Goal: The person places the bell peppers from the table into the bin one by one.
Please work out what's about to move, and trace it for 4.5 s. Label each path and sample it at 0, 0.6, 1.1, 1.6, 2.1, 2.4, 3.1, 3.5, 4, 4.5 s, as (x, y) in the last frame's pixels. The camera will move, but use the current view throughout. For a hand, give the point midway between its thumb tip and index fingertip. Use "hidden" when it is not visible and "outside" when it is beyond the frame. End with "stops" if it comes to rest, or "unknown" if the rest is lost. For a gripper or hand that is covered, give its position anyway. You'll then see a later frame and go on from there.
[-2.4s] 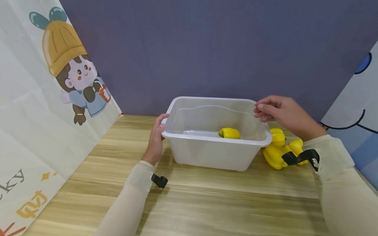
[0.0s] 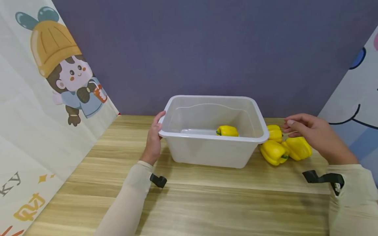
right hand: (290, 122) (296, 118) (302, 121) (309, 128) (311, 134) (310, 137) (308, 141) stops

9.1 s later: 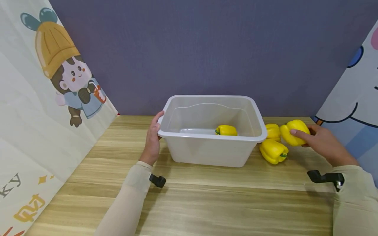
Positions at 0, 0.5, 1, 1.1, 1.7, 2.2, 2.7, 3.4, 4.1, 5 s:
yellow bell pepper: (295, 132) (295, 131) (293, 128) (293, 128) (291, 126) (290, 125) (287, 123) (284, 125) stops
right hand: (301, 131) (299, 128) (298, 126) (298, 125) (296, 124) (296, 123) (294, 122) (292, 123) (290, 120) (291, 119)

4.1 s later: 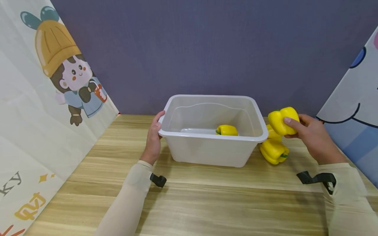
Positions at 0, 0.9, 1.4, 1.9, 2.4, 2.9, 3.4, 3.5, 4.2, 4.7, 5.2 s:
yellow bell pepper: (283, 121) (284, 120) (282, 118) (281, 113) (276, 110) (270, 108) (265, 105) (265, 104) (259, 101) (254, 98) (246, 97)
right hand: (291, 118) (291, 117) (290, 114) (288, 109) (282, 106) (274, 103) (270, 101) (270, 100) (263, 96) (258, 95) (249, 94)

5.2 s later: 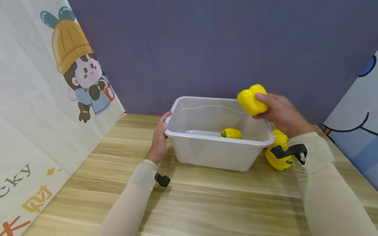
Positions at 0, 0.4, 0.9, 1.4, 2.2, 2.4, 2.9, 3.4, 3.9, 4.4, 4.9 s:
yellow bell pepper: (253, 100) (247, 99) (242, 96) (241, 96) (235, 96) (234, 96) (230, 95) (225, 97) (223, 99) (222, 102) (221, 103)
right hand: (256, 97) (250, 95) (244, 93) (242, 92) (237, 93) (235, 93) (231, 93) (226, 95) (224, 99) (222, 101) (221, 102)

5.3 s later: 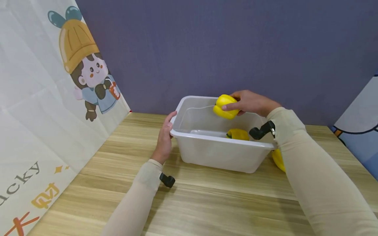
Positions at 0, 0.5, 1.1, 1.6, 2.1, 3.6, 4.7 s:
right hand: (226, 106) (227, 100) (228, 102) (229, 102) (235, 99) (255, 101) (274, 104)

